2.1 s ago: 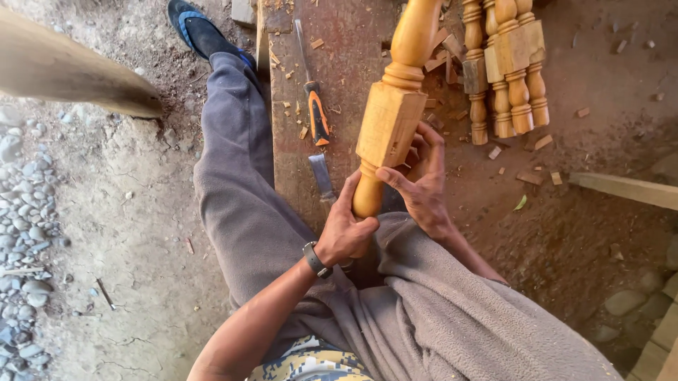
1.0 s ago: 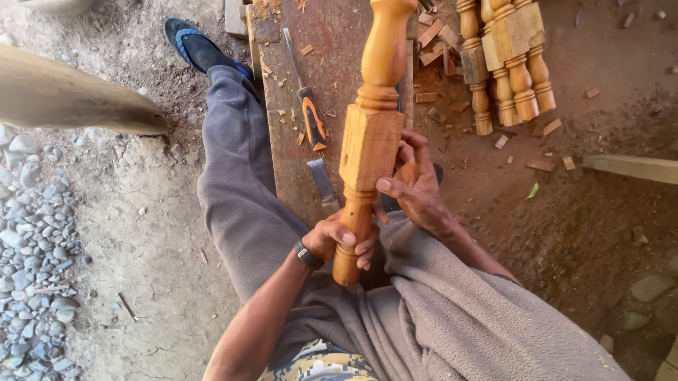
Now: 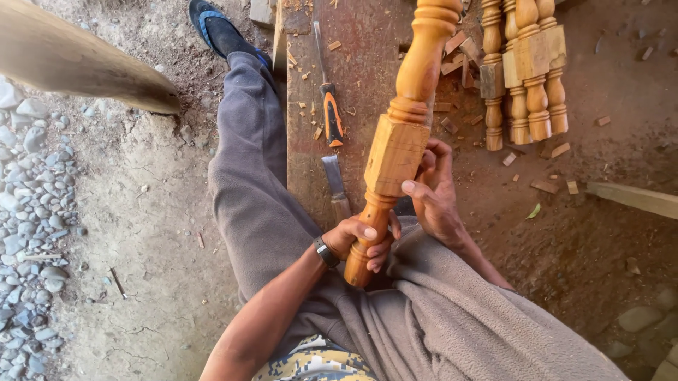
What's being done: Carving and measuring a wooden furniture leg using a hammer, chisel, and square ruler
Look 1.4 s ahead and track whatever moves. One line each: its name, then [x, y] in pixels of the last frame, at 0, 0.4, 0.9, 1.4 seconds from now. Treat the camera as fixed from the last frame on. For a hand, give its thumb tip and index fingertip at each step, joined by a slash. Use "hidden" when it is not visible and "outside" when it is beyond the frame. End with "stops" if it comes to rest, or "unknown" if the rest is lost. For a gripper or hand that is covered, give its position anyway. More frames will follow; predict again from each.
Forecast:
turned wooden leg with mortise: [403, 135] [410, 134] [413, 133] [423, 133]
left hand: [368, 234]/[396, 233] [381, 234]/[402, 229] [388, 232]/[398, 229] [408, 223]/[403, 181]
right hand: [401, 187]/[422, 139] [413, 187]/[431, 141] [419, 185]/[434, 141] [411, 177]/[441, 142]

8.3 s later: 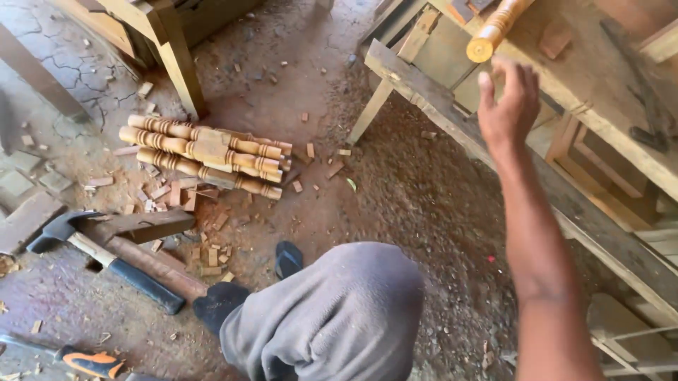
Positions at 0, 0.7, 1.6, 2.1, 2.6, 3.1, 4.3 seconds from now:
turned wooden leg: hidden hidden [149, 339] [139, 353] [113, 354] [115, 357] [121, 361]
metal try square: [636, 90] [636, 90] [225, 277] outside outside outside outside
right hand: [479, 72]/[488, 55] [577, 120]/[590, 90] unknown

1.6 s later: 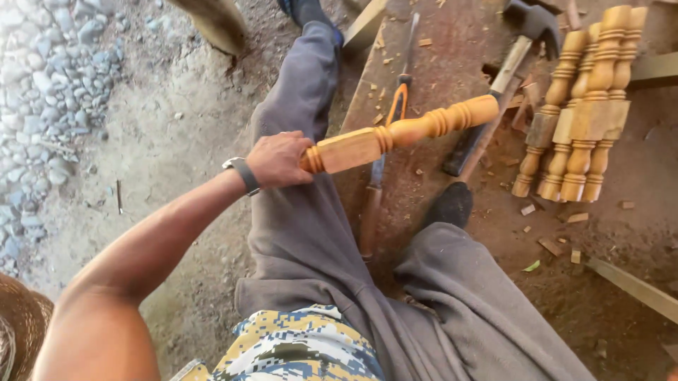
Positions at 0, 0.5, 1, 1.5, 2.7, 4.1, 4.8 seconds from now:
turned wooden leg: [355, 148] [344, 144] [352, 134] [350, 138] [345, 142] stops
metal try square: [520, 326] [368, 88] [312, 125] [265, 130] [253, 151] [263, 148] [261, 151]
left hand: [307, 178]/[306, 158] [310, 172]/[308, 141] [294, 114]/[309, 122] [265, 111]/[291, 122] [281, 153]/[273, 137] [291, 151]/[281, 135] [289, 151]/[280, 136]

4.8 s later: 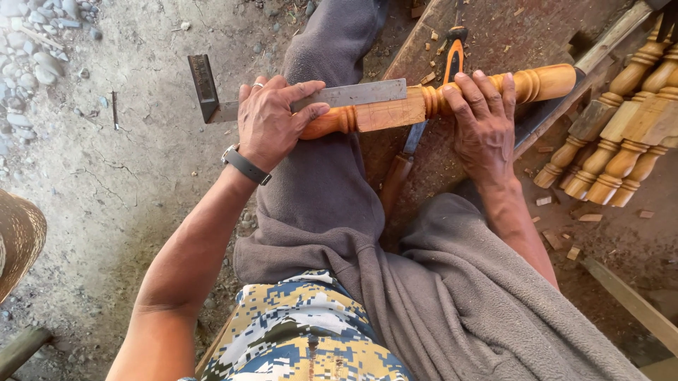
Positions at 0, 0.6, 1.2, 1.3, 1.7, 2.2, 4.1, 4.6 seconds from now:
turned wooden leg: [390, 110] [397, 115] [396, 119] [396, 119] [394, 116] [418, 115] [386, 57] [386, 57]
metal try square: [297, 102] [339, 97] [345, 103] [346, 103] [350, 98] outside [293, 20] outside
left hand: [328, 105]/[319, 84] [365, 113]/[334, 104] [376, 121]/[342, 106] [374, 120]/[343, 106] [377, 111]/[346, 101] [410, 40]/[388, 19] [311, 17]/[298, 36] outside/[261, 12]
right hand: [454, 107]/[448, 87] [460, 100]/[453, 98] [459, 101]/[450, 101] [459, 101]/[450, 101] [461, 103]/[452, 97] [505, 142]/[520, 111] unknown

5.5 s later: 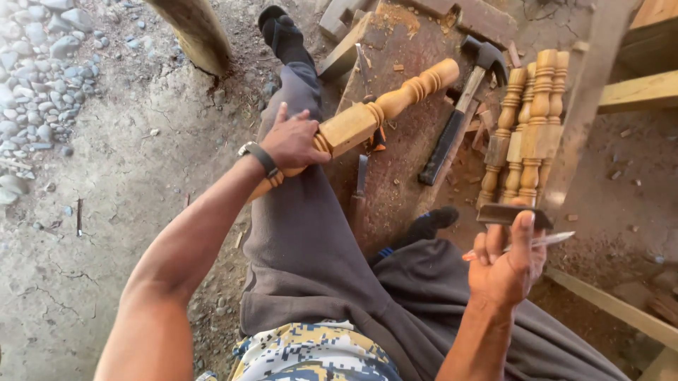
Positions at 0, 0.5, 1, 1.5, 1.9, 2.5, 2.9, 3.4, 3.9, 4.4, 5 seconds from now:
turned wooden leg: [349, 128] [320, 158] [335, 158] [332, 158] [332, 160] [331, 163] [337, 167] [335, 170] [332, 169] [328, 168] [320, 170]
metal try square: [574, 132] [365, 134] [306, 157] [300, 156] [269, 169] [274, 170] [304, 160] [315, 153] [412, 143] [340, 150] [349, 143]
clear pen with orange end: [524, 246] [398, 210] [347, 222] [348, 226] [340, 237] [339, 238] [350, 228] [355, 217] [418, 205] [372, 216] [385, 207]
left hand: [331, 162]/[311, 139] [299, 193]/[289, 140] [300, 171]/[295, 158] [300, 170]/[302, 149] [303, 182]/[304, 147] [300, 187]/[304, 153] [302, 192]/[306, 161] [301, 195]/[305, 163] [311, 194]/[306, 162] [293, 156]/[287, 144] [336, 219]/[302, 154]
right hand: [531, 215]/[522, 201] [380, 200]/[380, 191] [323, 213]/[324, 205] [327, 214]/[320, 206] [314, 237]/[310, 227] [314, 237]/[311, 228] [327, 222]/[323, 211] [335, 207]/[335, 203] [401, 188]/[401, 177] [351, 207]/[350, 197] [365, 195]/[374, 186]

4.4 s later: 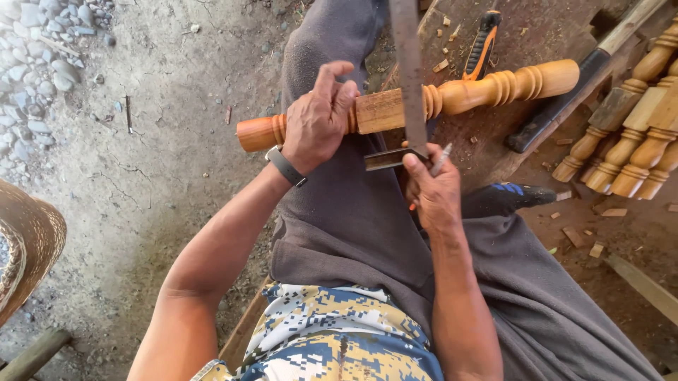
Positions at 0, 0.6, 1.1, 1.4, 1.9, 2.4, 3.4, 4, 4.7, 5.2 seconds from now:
turned wooden leg: [392, 109] [382, 110] [390, 110] [397, 112] [400, 104] [388, 94] outside [396, 115] [404, 123] [395, 106]
metal try square: [411, 85] [424, 76] [499, 79] [463, 80] [478, 84] [522, 74] outside outside [605, 124] [595, 112]
clear pen with orange end: [432, 175] [451, 167] [494, 187] [477, 185] [485, 184] [508, 189] [643, 303] [580, 245] [551, 231] [545, 222]
left hand: [352, 86]/[346, 68] [390, 174]/[363, 85] [381, 132]/[374, 94] [384, 134]/[381, 105] [386, 139]/[386, 84] [426, 170]/[415, 174] [480, 8]/outside [377, 148]/[396, 98] [391, 105]/[395, 105] [366, 131]/[380, 83]
right hand: [409, 160]/[409, 146] [429, 148]/[442, 138] [484, 158]/[499, 153] [462, 163]/[473, 153] [471, 158]/[481, 150] [499, 160]/[509, 155] outside [595, 226]/[606, 209] [563, 209]/[573, 196] [554, 201]/[563, 186]

